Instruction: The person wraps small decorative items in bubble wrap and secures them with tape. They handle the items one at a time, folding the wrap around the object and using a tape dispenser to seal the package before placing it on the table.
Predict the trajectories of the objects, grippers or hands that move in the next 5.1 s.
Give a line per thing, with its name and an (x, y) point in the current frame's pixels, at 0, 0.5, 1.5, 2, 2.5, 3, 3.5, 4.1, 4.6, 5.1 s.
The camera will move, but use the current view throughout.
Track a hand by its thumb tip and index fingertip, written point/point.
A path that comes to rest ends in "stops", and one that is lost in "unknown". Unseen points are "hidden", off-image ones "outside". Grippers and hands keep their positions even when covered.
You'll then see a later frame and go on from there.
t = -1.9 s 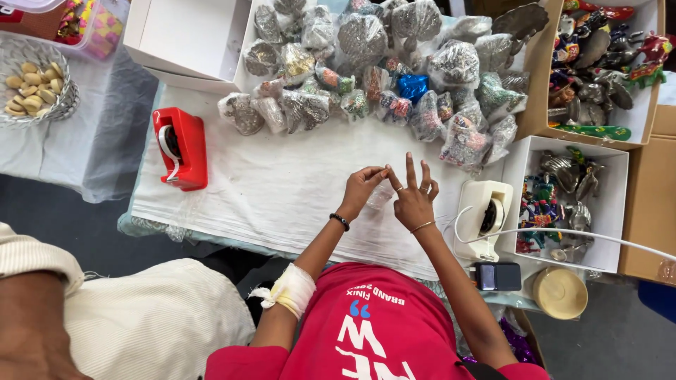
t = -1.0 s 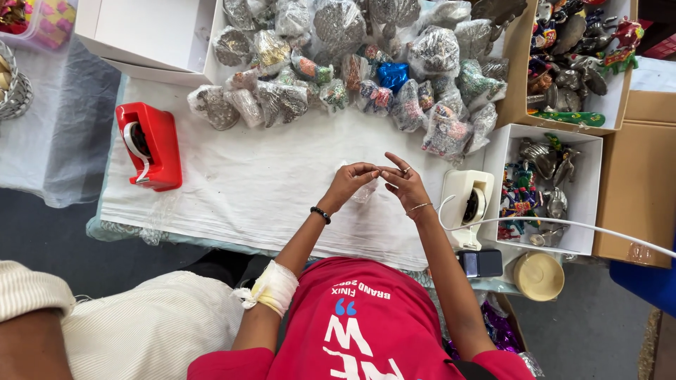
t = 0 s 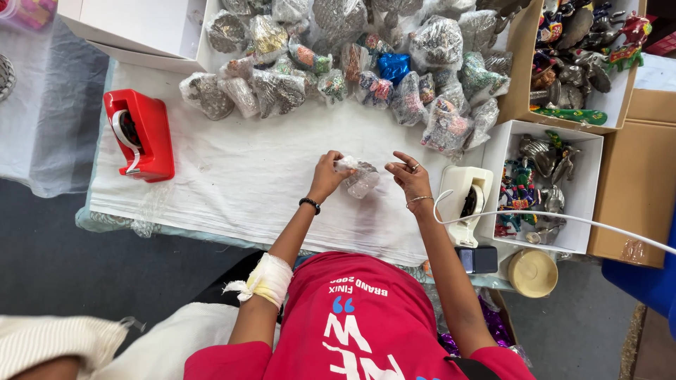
small bubble-wrapped silver ornament: (359, 177) (363, 178) (376, 176) (376, 155) (371, 126) (379, 32) (373, 30) (378, 33) stops
round scalloped silver dish ornament: hidden hidden hidden hidden hidden hidden hidden hidden (578, 96) (535, 89)
long green painted ornament: (575, 115) (575, 115) (575, 115) (575, 115) (575, 115) (575, 115) (575, 115) (575, 115) (557, 113) (576, 105)
left hand: (355, 172)/(341, 159) (358, 168)/(352, 157) (372, 163)/(379, 158) (381, 164)/(377, 145) (366, 134)/(369, 140) (377, 45)/(375, 54) (373, 54)/(355, 41) (367, 170)/(373, 173) (366, 166)/(373, 172) (375, 161)/(384, 157)
right hand: (390, 165)/(395, 153) (374, 164)/(378, 149) (384, 158)/(388, 144) (381, 161)/(385, 140) (382, 166)/(367, 156) (355, 198)/(359, 165) (359, 206)/(357, 173) (589, 113)/(591, 97) (575, 108)/(572, 102) (534, 117)/(528, 105)

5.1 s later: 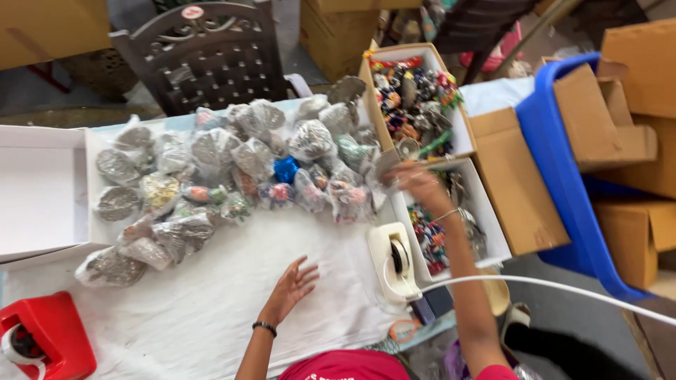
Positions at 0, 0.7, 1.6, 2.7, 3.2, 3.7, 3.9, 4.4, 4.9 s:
round scalloped silver dish ornament: (388, 167) (288, 279) (284, 271) (288, 279) stops
clear bubble wrap sheet: hidden hidden hidden outside (377, 363) (276, 276) (293, 280) (304, 272) (258, 297)
left hand: (296, 266)/(306, 257) (294, 275)/(291, 276) (277, 282)/(278, 278) (427, 377)/outside (330, 333)/(341, 334) (243, 273)/(244, 269) (268, 267)/(271, 261) (293, 324)/(299, 318) (260, 278)/(259, 260)
right hand: (400, 185)/(392, 177) (493, 339)/(493, 333) (404, 341)/(406, 337) (448, 352)/(431, 348) (439, 344)/(429, 354) (436, 366)/(430, 363) (372, 346)/(362, 340) (333, 259)/(330, 249) (300, 277)/(316, 247)

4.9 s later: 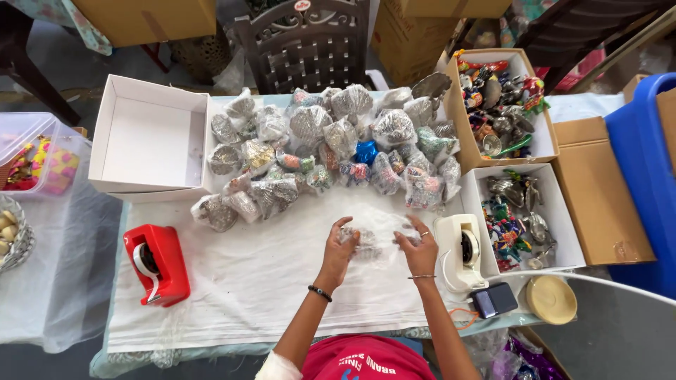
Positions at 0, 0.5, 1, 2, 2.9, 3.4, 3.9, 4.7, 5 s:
round scalloped silver dish ornament: (364, 243) (364, 243) (364, 243) (395, 244) (335, 242) (333, 251) (336, 254) stops
clear bubble wrap sheet: (377, 236) (354, 244) (337, 241) (337, 245) (337, 245) (337, 241) (336, 241) (338, 257) (335, 255)
left hand: (358, 233)/(354, 219) (336, 250)/(334, 231) (305, 255)/(304, 235) (364, 268)/(344, 239) (296, 284)/(295, 268) (317, 272)/(323, 269) (333, 246)/(334, 244) (335, 242)/(322, 212) (316, 243)/(314, 215)
right hand: (395, 236)/(410, 213) (377, 231)/(378, 224) (378, 221)/(372, 229) (400, 253)/(417, 234) (342, 254)/(335, 247) (343, 270)/(333, 259) (349, 268)/(347, 263) (350, 245)/(354, 242) (345, 268)/(346, 264)

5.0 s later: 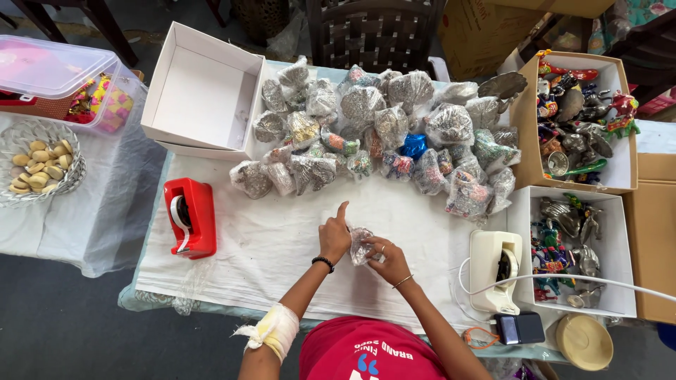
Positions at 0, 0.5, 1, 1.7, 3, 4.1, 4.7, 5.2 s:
left hand: (343, 228)/(346, 200) (336, 227)/(329, 239) (352, 256)/(351, 255) (353, 257)/(351, 255) (355, 251)/(354, 247) (364, 241)/(367, 238) stops
right hand: (369, 260)/(371, 256) (363, 260)/(366, 261) (367, 268)/(366, 266) (531, 308)/(531, 300) (472, 326)/(463, 323) (395, 261)/(379, 255) (384, 246)/(370, 242) (373, 237)/(373, 242)

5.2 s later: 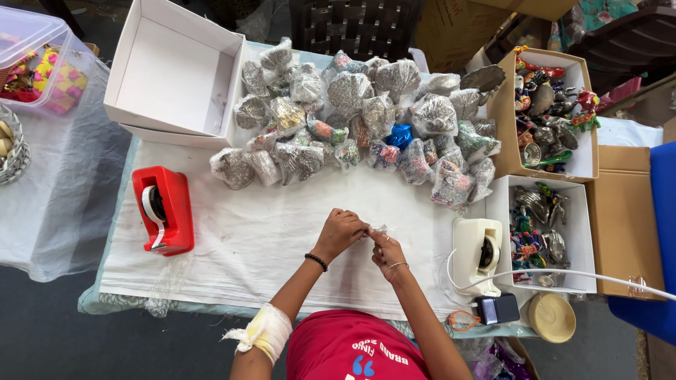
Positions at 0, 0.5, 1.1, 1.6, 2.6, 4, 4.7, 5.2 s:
round scalloped silver dish ornament: (360, 230) (362, 231) (372, 249) (369, 255) (370, 263) (356, 278) (362, 271) (364, 273)
clear bubble wrap sheet: (369, 230) (366, 230) (375, 249) (366, 259) (371, 262) (362, 270) stops
left hand: (365, 231)/(366, 227) (359, 230)/(365, 221) (362, 256)/(361, 248) (369, 261)/(358, 238) (373, 265)/(373, 256) (366, 281)/(377, 258) (366, 275)/(369, 235) (371, 285)/(382, 252)
right hand: (371, 230)/(369, 235) (363, 226)/(369, 243) (393, 265)/(385, 265) (384, 237)/(385, 239) (381, 249)/(374, 242) (400, 239)/(395, 238) (396, 254)/(400, 225) (383, 248)/(380, 241)

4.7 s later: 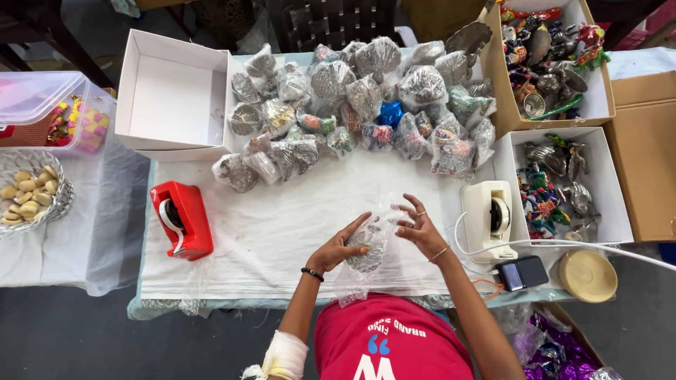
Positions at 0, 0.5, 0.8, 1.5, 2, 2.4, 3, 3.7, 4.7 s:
round scalloped silver dish ornament: (365, 251) (370, 254) (369, 253) (367, 247) (374, 248) (370, 237) (366, 231) (383, 235) (373, 230)
clear bubble wrap sheet: (368, 249) (370, 254) (369, 254) (370, 246) (374, 248) (370, 238) (366, 234) (383, 236) (373, 230)
left hand: (367, 254)/(369, 217) (374, 263)/(384, 231) (374, 264)/(385, 233) (375, 254)/(378, 235) (369, 238)/(374, 223) (374, 239)/(368, 209) (370, 243)/(367, 208) (379, 254)/(389, 213) (375, 225)/(374, 207)
right hand: (398, 231)/(400, 202) (388, 227)/(385, 222) (391, 227)/(388, 226) (390, 238)/(387, 235) (388, 247)/(377, 239) (485, 252)/(484, 243) (512, 267)/(504, 264) (414, 249)/(398, 260) (403, 235)/(372, 242)

